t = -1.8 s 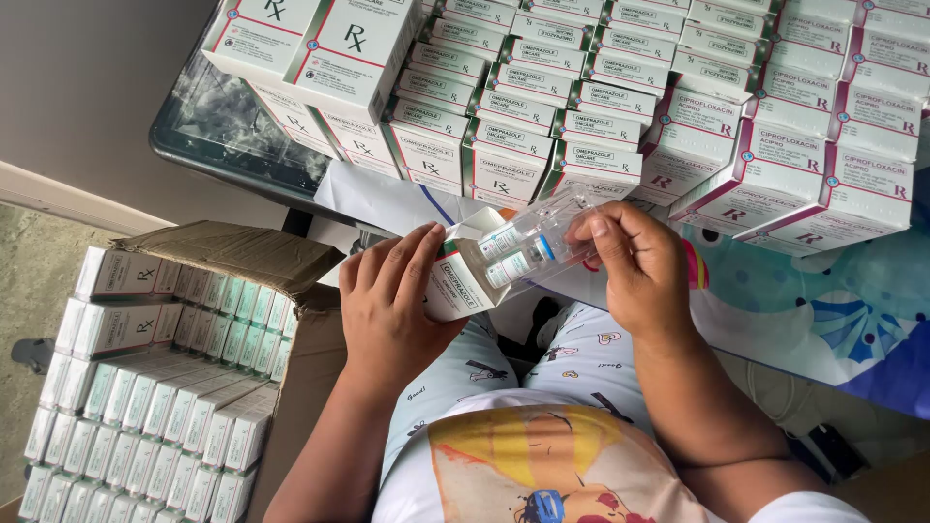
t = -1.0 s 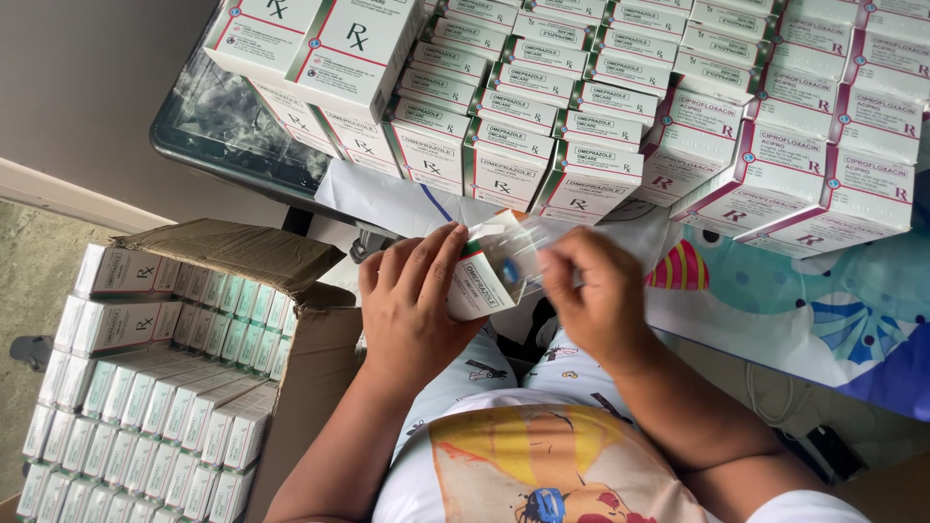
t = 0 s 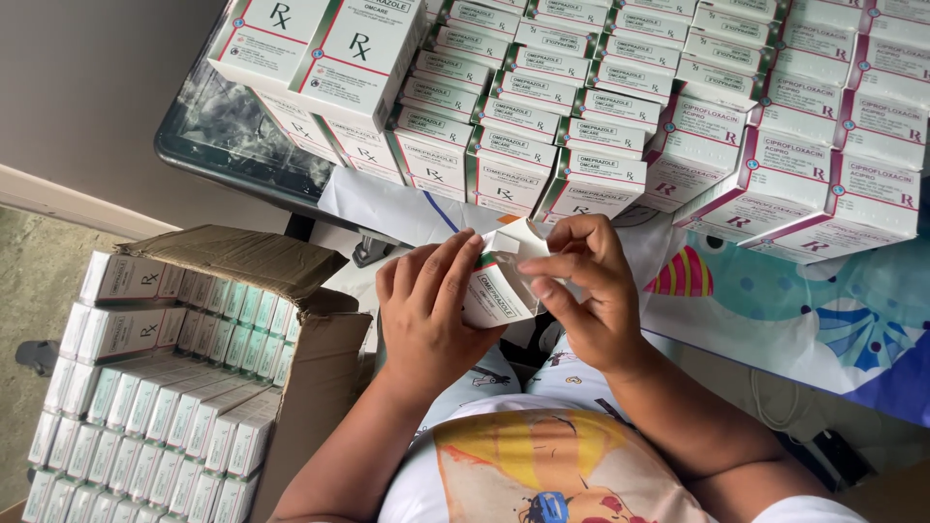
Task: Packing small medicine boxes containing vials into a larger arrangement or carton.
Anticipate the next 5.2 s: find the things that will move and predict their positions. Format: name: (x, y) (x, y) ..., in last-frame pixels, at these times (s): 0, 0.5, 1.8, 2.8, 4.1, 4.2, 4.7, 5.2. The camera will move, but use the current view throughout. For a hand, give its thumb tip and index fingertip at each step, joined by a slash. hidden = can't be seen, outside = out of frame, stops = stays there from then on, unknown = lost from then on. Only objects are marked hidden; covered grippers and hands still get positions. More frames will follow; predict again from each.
left hand: (504, 304)/(475, 236) (506, 296)/(444, 232) (532, 298)/(450, 241) (526, 308)/(491, 241) (529, 315)/(494, 221) (531, 313)/(494, 219) (540, 309)/(482, 215) (535, 299)/(462, 212)
right hand: (535, 285)/(525, 270) (491, 314)/(492, 265) (516, 286)/(530, 263) (503, 296)/(498, 269) (523, 274)/(512, 239) (521, 273)/(508, 242) (516, 263)/(505, 237) (512, 301)/(488, 241)

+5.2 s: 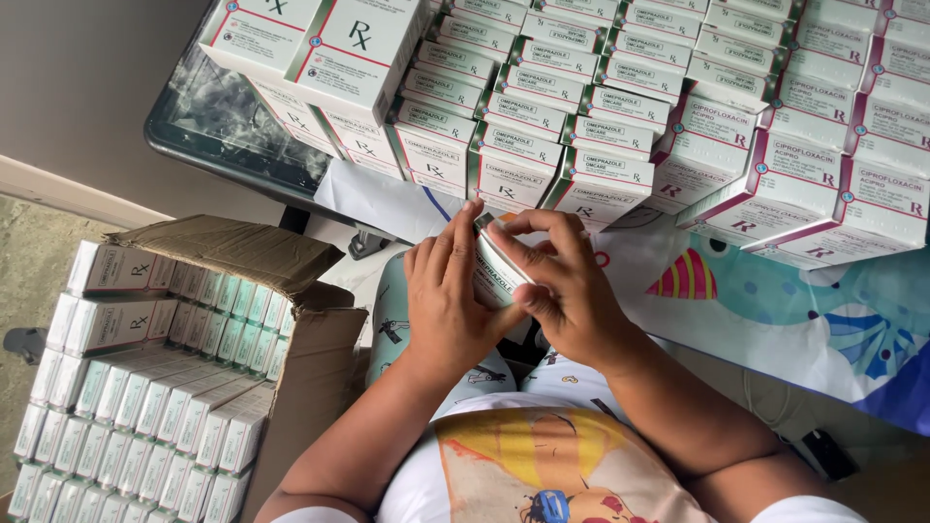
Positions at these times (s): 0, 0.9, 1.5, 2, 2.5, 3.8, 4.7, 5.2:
white and green omeprazole box: (498, 267) (481, 243) (383, 12) (394, 16) (272, 37) (345, 23) stops
white and green omeprazole box: (121, 324) (121, 324) (121, 324) (121, 324) (121, 324) (322, 309) (590, 346) (580, 360)
left hand: (539, 293)/(465, 203) (508, 264)/(423, 183) (413, 92)/(268, 16) (415, 99)/(261, 22) (364, 152)/(184, 104) (371, 317)/(271, 279) (590, 375)/(586, 303) (578, 379)/(579, 321)
right hand: (516, 296)/(492, 233) (490, 264)/(480, 227) outside outside (317, 80)/outside (364, 318)/(367, 286) (625, 322)/(631, 272) (573, 366)/(575, 352)

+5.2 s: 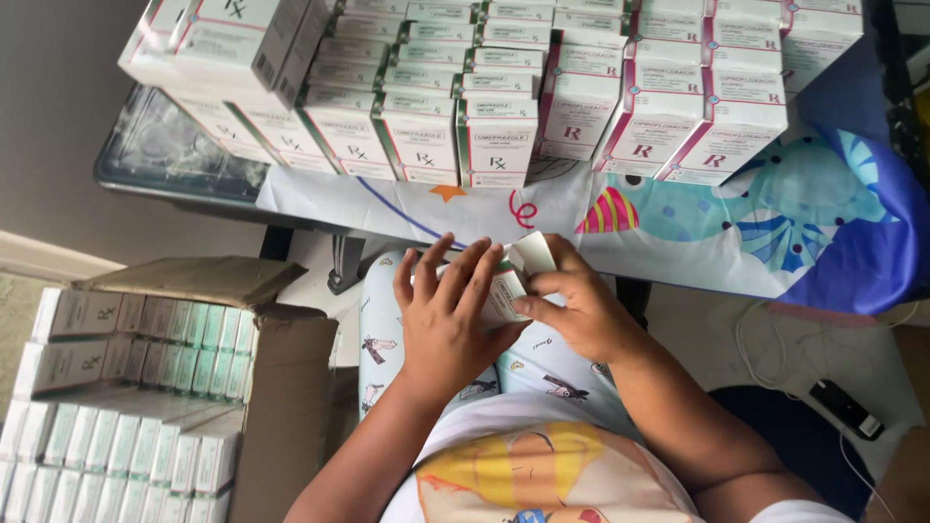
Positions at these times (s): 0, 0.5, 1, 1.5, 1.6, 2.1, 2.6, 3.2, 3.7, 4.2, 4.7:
white and green omeprazole box: (509, 286) (481, 322) (478, 342) (475, 359) (475, 360) (477, 354) (498, 347) (507, 361) (503, 364) (502, 362) (496, 356)
clear plastic tray with vial and ampoule: hidden (532, 288) (528, 306) (507, 335) (505, 339) hidden hidden hidden hidden hidden hidden
left hand: (517, 315)/(496, 242) (509, 357)/(457, 284) (504, 370)/(457, 302) (499, 385)/(454, 323) (500, 387)/(452, 324) (501, 383)/(448, 323) (522, 381)/(465, 321) (536, 388)/(496, 340) (526, 383)/(485, 344) (530, 385)/(488, 346) (527, 385)/(479, 334)
right hand: (515, 309)/(517, 298) (579, 271)/(570, 284) (581, 288)/(570, 299) (537, 319)/(535, 330) (527, 326)/(528, 335) (514, 356)/(504, 330) (533, 367)/(532, 319) (553, 369)/(532, 325) (530, 375)/(516, 350) (531, 375)/(515, 349) (520, 368)/(502, 343)

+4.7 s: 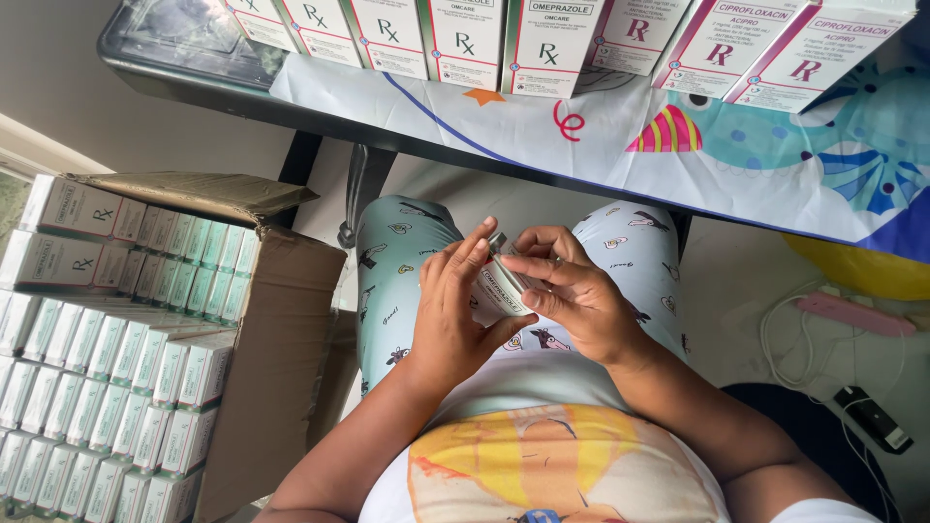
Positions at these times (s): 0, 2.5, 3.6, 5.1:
white and green omeprazole box: (77, 208) (77, 208) (84, 221) (526, 252)
left hand: (532, 321)/(484, 239) outside (79, 238)/(66, 224) (526, 283)/(513, 206)
right hand: (527, 295)/(508, 266) outside (138, 215)/(94, 204) (579, 221)/(560, 193)

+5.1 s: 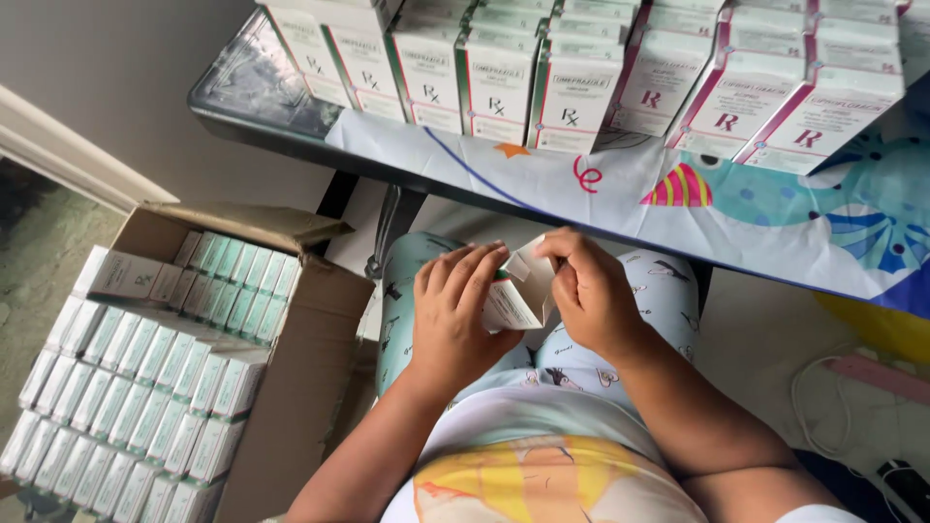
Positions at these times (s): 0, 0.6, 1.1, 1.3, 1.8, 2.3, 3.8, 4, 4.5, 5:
white and green omeprazole box: (516, 291) (492, 275) (480, 277) (479, 277) (484, 280) (481, 280) (485, 287) (487, 297) stops
clear plastic tray with vial and ampoule: hidden (503, 245) (542, 243) (548, 245) (540, 247) (538, 251) hidden hidden hidden hidden
left hand: (515, 319)/(501, 249) (495, 301)/(483, 235) (486, 303)/(468, 230) (483, 307)/(465, 232) (491, 311)/(471, 233) (495, 309)/(465, 233) (515, 315)/(462, 254) (515, 314)/(466, 256) (529, 328)/(470, 254) (527, 328)/(475, 252)
right hand: (565, 266)/(547, 239) (523, 292)/(522, 284) (592, 225)/(585, 236) (600, 221)/(593, 226) (586, 224)/(584, 229) (582, 226)/(588, 235) (512, 314)/(509, 291) (538, 305)/(531, 262) (511, 301)/(507, 277) (513, 301)/(508, 278)

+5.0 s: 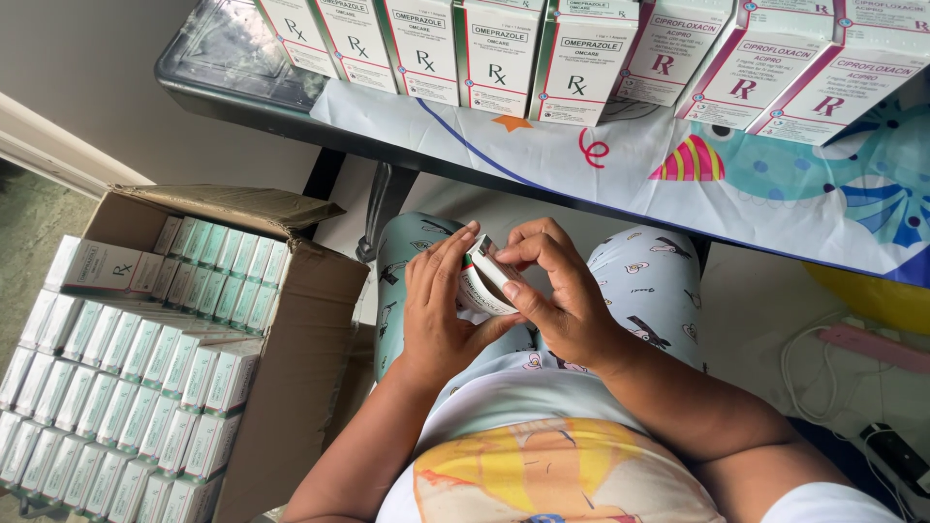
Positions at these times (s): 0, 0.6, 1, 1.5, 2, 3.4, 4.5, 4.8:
white and green omeprazole box: (485, 282) (482, 275) (479, 276) (482, 276) (477, 274) outside outside outside
left hand: (526, 314)/(471, 235) (519, 306)/(460, 229) (524, 320)/(458, 226) (525, 325)/(465, 225) (523, 322)/(458, 224) (476, 119)/(385, 5) (168, 192)/(165, 194) (141, 287)/(112, 277)
right hand: (512, 287)/(506, 262) (509, 299)/(504, 262) (509, 313)/(500, 269) (512, 303)/(500, 267) (508, 298)/(500, 262) outside (223, 203)/(205, 207) (181, 284)/(141, 275)

